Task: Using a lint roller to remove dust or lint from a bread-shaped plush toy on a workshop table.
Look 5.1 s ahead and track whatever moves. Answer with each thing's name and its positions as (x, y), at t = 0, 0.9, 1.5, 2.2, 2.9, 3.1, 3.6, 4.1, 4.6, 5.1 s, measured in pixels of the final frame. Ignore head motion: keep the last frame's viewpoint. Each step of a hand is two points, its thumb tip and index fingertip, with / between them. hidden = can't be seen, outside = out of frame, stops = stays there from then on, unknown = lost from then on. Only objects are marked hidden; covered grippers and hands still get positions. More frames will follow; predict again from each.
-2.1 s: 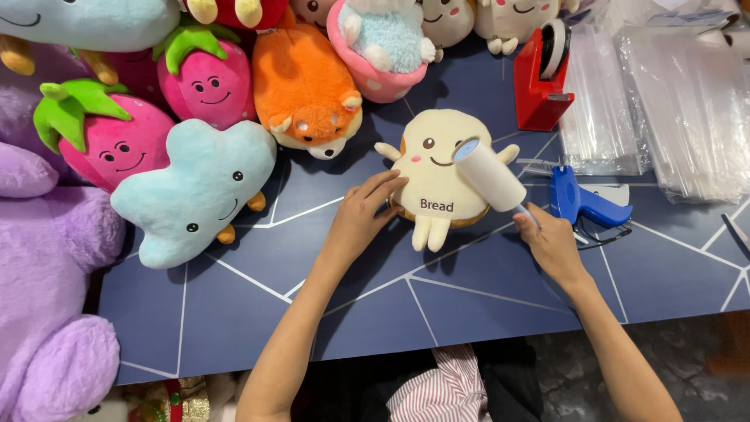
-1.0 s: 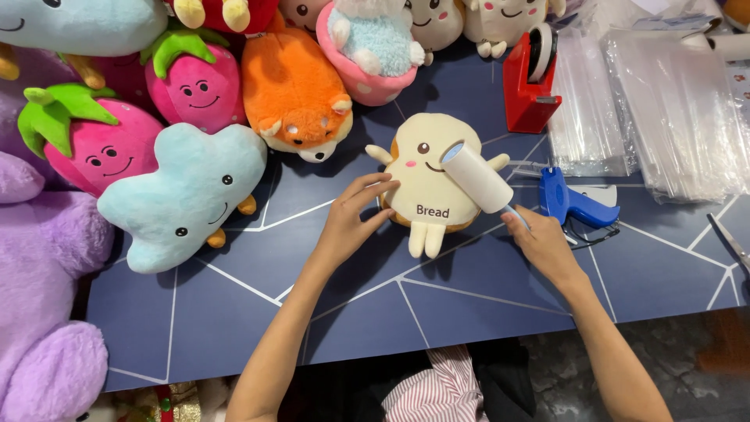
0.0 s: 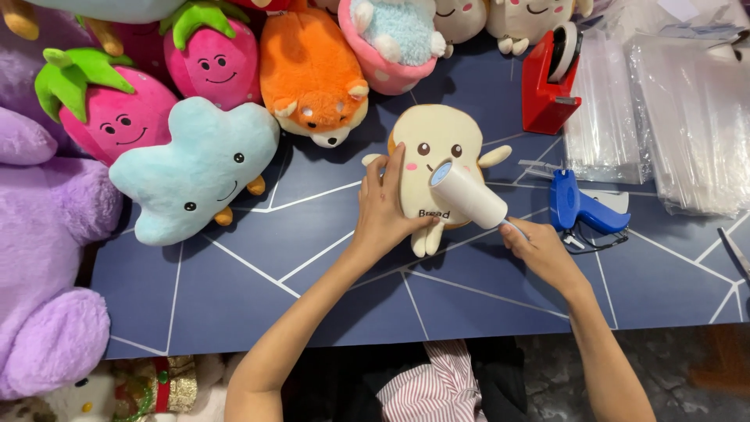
bread-shaped plush toy: (436, 168) (415, 196) (416, 189) (427, 191) (437, 182) (438, 180) (438, 181) stops
white lint roller with blue handle: (477, 202) (466, 232) (463, 227) (481, 212) (475, 211) (460, 236) (464, 232) (469, 221) (488, 193) (468, 241)
left hand: (436, 221)/(400, 142) (393, 250)/(389, 162) (403, 238)/(378, 165) (389, 233)/(390, 168) (412, 230)/(393, 179) (406, 226)/(392, 179) (409, 249)/(390, 166) (404, 234)/(399, 176) (377, 213)/(395, 177) (380, 210)/(402, 180)
right hand: (502, 225)/(509, 248) (493, 245)/(509, 250) (490, 245)/(509, 251) (505, 237)/(513, 245) (509, 242)/(524, 251) (501, 261)/(529, 266) (505, 257)/(529, 261) (509, 250)/(538, 258) (521, 230)/(543, 230) (506, 260)/(530, 263)

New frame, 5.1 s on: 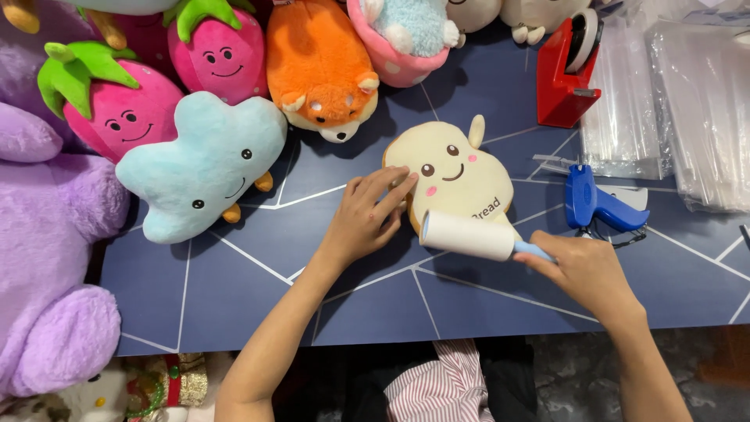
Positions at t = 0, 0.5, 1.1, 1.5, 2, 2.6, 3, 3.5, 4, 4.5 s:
white lint roller with blue handle: (480, 239) (485, 223) (481, 205) (482, 194) (487, 186) (463, 233) (477, 196) (480, 203) (478, 212) (480, 202)
left hand: (391, 208)/(415, 178) (389, 202)/(415, 176) (372, 192)/(412, 171) (374, 191)/(413, 170) (375, 189)/(413, 168) (365, 196)/(410, 170) (391, 199)/(414, 170) (425, 234)/(416, 167) (424, 230)/(408, 164) (416, 218)/(405, 161)
right hand: (520, 259)/(545, 262) (526, 250)/(559, 258) (520, 239)/(552, 242) (522, 231)/(551, 234) (525, 220)/(553, 226) (507, 254)/(532, 259) (516, 228)/(546, 241) (523, 228)/(544, 243) stops

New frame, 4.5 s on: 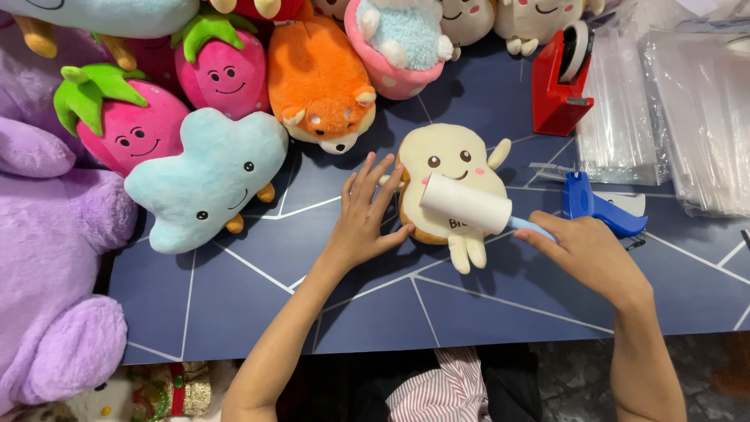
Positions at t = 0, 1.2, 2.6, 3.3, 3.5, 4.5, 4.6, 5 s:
bread-shaped plush toy: (451, 184) (454, 177) (463, 173) (449, 185) stops
white lint roller with blue handle: (478, 209) (464, 238) (466, 197) (465, 202) (483, 181) (466, 196) (459, 202) (493, 173)
left hand: (415, 225)/(403, 170) (406, 208)/(403, 174) (411, 219)/(414, 223) (407, 232)/(392, 212) (411, 232)/(400, 208) (411, 224)/(401, 210) stops
right hand: (521, 233)/(541, 249) (503, 254)/(525, 259) (498, 230)/(515, 237) (496, 239)/(509, 247) (511, 224)/(520, 224) (487, 235)/(507, 247) (489, 241)/(507, 251) (507, 219)/(522, 232)

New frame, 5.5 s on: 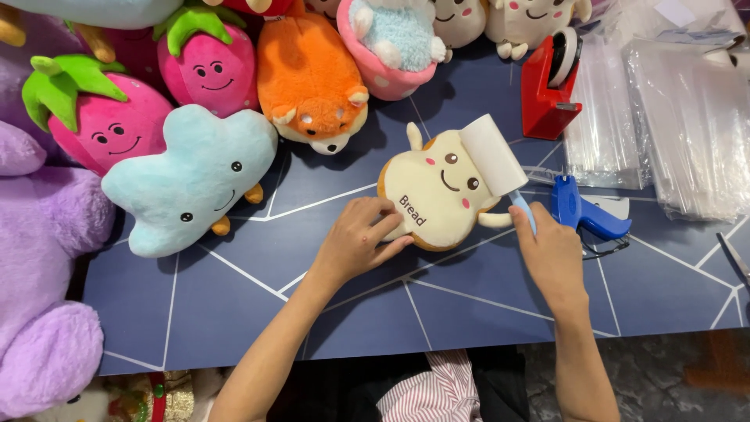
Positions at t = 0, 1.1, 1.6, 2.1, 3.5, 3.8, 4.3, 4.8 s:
white lint roller with blue handle: (498, 165) (472, 195) (441, 231) (453, 223) (450, 232) (484, 185) (456, 226) (472, 203)
left hand: (412, 236)/(397, 224) (422, 254)/(408, 237) (388, 216)/(388, 183) (400, 222)/(391, 178) (401, 225)/(404, 189) stops
right hand: (513, 209)/(526, 229) (498, 236)/(515, 249) (477, 266)/(495, 273) (484, 264)/(503, 269) (489, 262)/(505, 271) (509, 224)/(521, 239) (496, 247)/(502, 256) (498, 239)/(512, 255)

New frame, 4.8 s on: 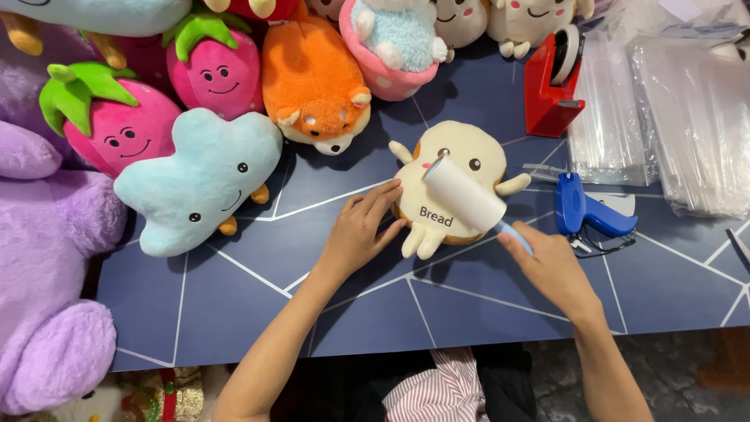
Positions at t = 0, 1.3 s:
white lint roller with blue handle: (475, 202) (459, 246)
right hand: (500, 237)/(515, 253) (492, 269)/(505, 283)

